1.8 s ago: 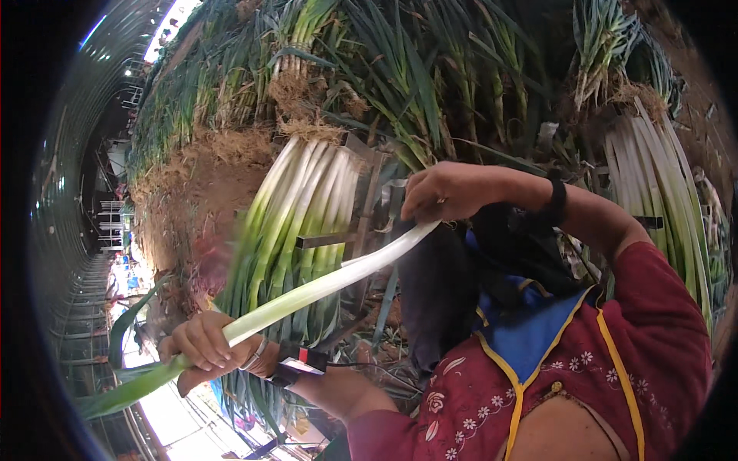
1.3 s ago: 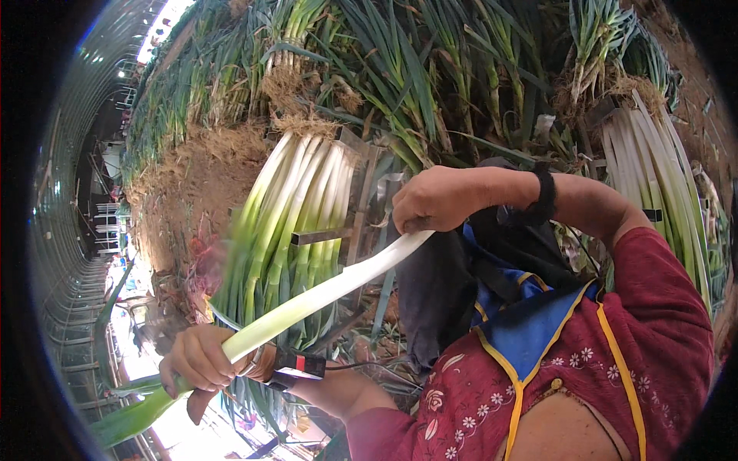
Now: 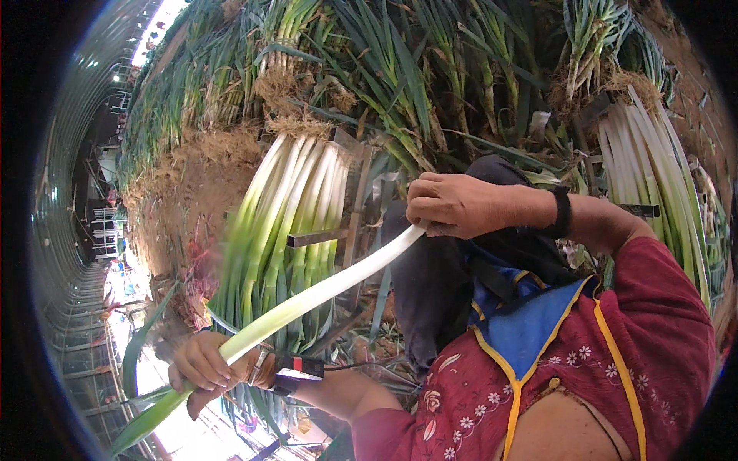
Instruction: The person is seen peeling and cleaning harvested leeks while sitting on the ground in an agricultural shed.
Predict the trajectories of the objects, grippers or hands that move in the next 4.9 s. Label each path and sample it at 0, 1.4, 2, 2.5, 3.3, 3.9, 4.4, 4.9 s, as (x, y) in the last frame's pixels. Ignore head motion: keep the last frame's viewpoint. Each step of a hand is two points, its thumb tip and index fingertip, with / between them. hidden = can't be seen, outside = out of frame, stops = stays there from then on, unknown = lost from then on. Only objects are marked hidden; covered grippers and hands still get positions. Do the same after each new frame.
long white and green leek: (294, 308) (278, 270) (277, 255) (210, 243) hidden hidden hidden hidden
left hand: (190, 419)/(180, 390) (195, 312)/(203, 310) (185, 301)/(197, 298) (179, 296)/(188, 300) (330, 60)/outside (502, 34)/outside outside outside
right hand: (431, 237)/(421, 221) (436, 154)/(433, 144) (390, 133)/(378, 122) (496, 117)/(502, 117) (495, 140)/(494, 131) (494, 150)/(490, 140) (494, 159)/(492, 151) (494, 141)/(494, 143)

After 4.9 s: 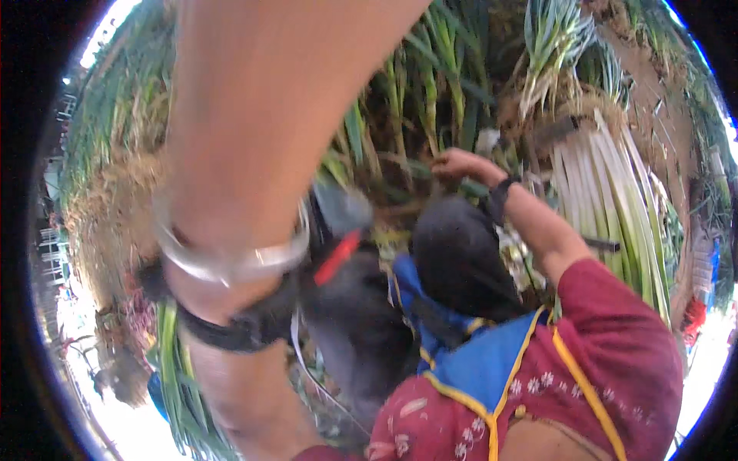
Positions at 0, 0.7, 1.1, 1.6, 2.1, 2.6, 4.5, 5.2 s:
leek with broad green leaves: hidden (392, 78) (432, 65) (441, 75) (349, 89) (290, 89) (262, 125) (260, 121)
right hand: (434, 173)/(433, 173) (398, 138)/(396, 147) (450, 108)/(442, 110) (472, 148)/(467, 139) (445, 184)/(441, 152) (360, 128)/(354, 102) (371, 113)/(363, 111) (522, 78)/(518, 77)

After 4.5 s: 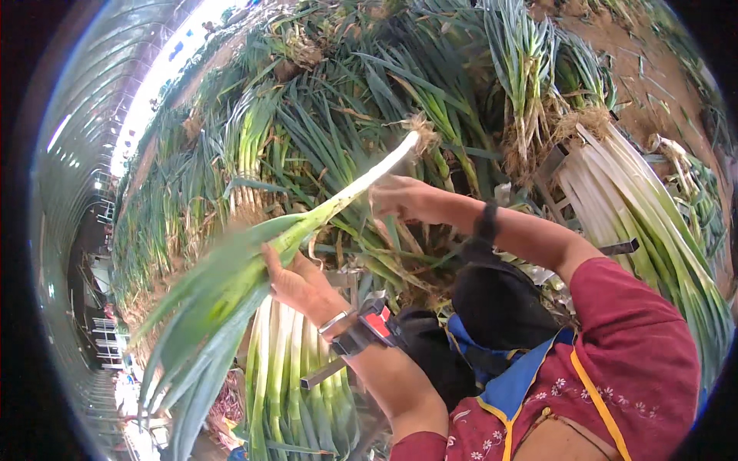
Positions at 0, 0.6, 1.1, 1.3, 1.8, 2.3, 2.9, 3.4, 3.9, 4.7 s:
leek with broad green leaves: (302, 230) (300, 228) (344, 202) (359, 192) (360, 193) (344, 209) (303, 236) (311, 226) (312, 232) (318, 243)
left hand: (262, 246)/(255, 244) (257, 273)/(261, 267) (293, 231)/(304, 221) (324, 230)/(312, 222) (333, 236)/(300, 231) (295, 255)/(268, 250) (252, 257)/(244, 263) (310, 218)/(286, 209) (324, 223)/(295, 203) (319, 227)/(291, 213)
right hand: (385, 201)/(380, 200) (500, 117)/(495, 118) (345, 213)/(329, 207) (351, 213)/(343, 219) (417, 176)/(402, 181) (550, 77)/(542, 78) (476, 204)/(473, 195) (347, 223)/(333, 204) (355, 238)/(341, 218) (481, 161)/(468, 147)

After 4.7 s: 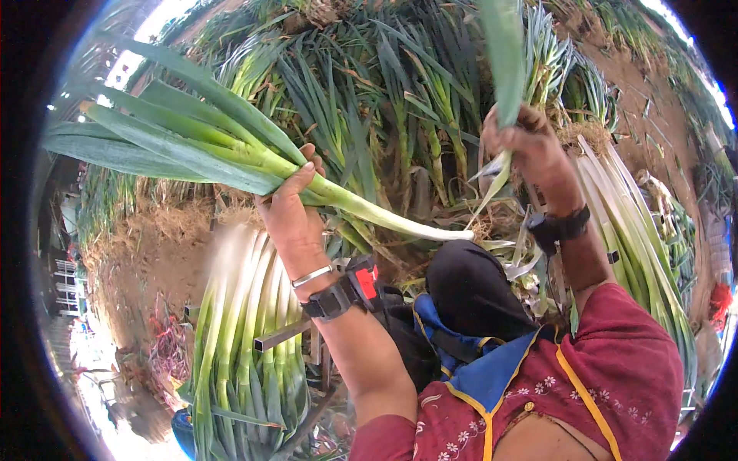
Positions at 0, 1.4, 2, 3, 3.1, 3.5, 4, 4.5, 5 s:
leek with broad green leaves: (306, 184) (314, 170) (312, 176) (323, 207) (324, 206) (323, 213) (290, 233) (260, 234) (226, 279)
left hand: (312, 166)/(283, 147) (288, 162)/(264, 148) (258, 191)/(262, 154) (225, 277)/(294, 179) (223, 274)/(291, 185) (199, 291)/(244, 196) (154, 316)/(187, 256) (147, 337)/(164, 279) (152, 386)/(153, 340)
right hand: (498, 134)/(486, 120) (361, 177)/(364, 155) (360, 149)/(362, 145) (372, 192)/(369, 185) (376, 185)/(373, 178) (413, 135)/(401, 133) (470, 191)/(463, 184) (432, 183)/(426, 142) (511, 194)/(513, 192)

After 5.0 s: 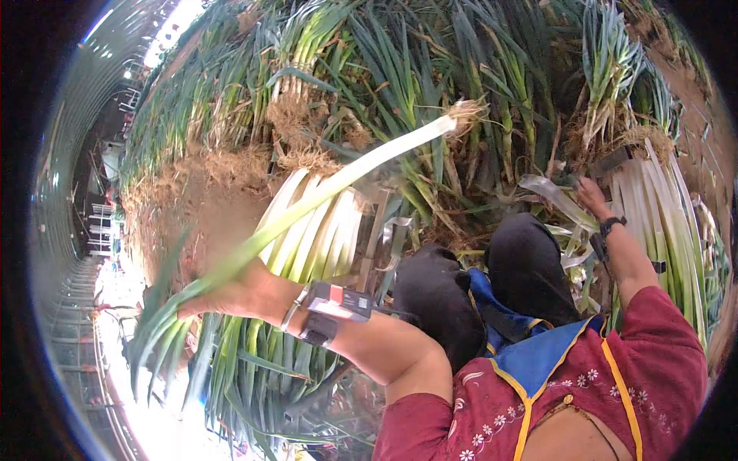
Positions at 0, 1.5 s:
leek with broad green leaves: (283, 221) (322, 164)
left hand: (180, 324)/(191, 276) (405, 157)/(412, 146)
right hand: (569, 185)/(571, 184) (469, 173)/(466, 175)

